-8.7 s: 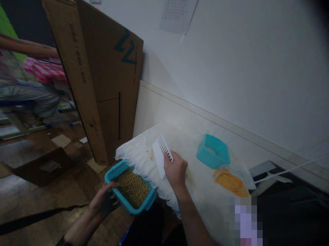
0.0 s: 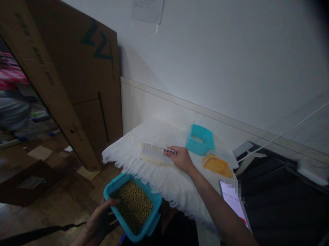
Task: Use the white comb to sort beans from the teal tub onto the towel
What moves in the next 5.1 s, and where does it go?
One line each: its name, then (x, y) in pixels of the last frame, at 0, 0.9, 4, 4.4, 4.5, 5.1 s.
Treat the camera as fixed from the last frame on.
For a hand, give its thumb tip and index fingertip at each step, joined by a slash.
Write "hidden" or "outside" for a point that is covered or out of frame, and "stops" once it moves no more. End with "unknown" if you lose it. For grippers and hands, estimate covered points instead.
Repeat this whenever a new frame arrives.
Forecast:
white plastic comb: (156, 152) (157, 155) (152, 160) (145, 169) (141, 174) (174, 168)
teal tub of beans: hidden (135, 205) (130, 196) (130, 196) (130, 197) (138, 207)
right hand: (164, 152)/(162, 152) (164, 155)/(163, 155) (159, 163)/(155, 164) (153, 173)/(148, 174) (154, 176)/(149, 177) (185, 170)/(183, 172)

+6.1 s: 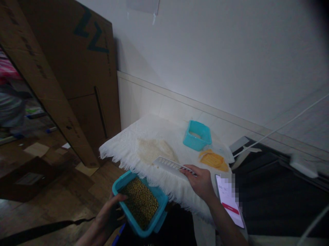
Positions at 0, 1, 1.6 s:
white plastic comb: (170, 167) (188, 168) (190, 171)
right hand: (182, 168)/(179, 169) (196, 171)/(194, 173) (201, 173)/(198, 175)

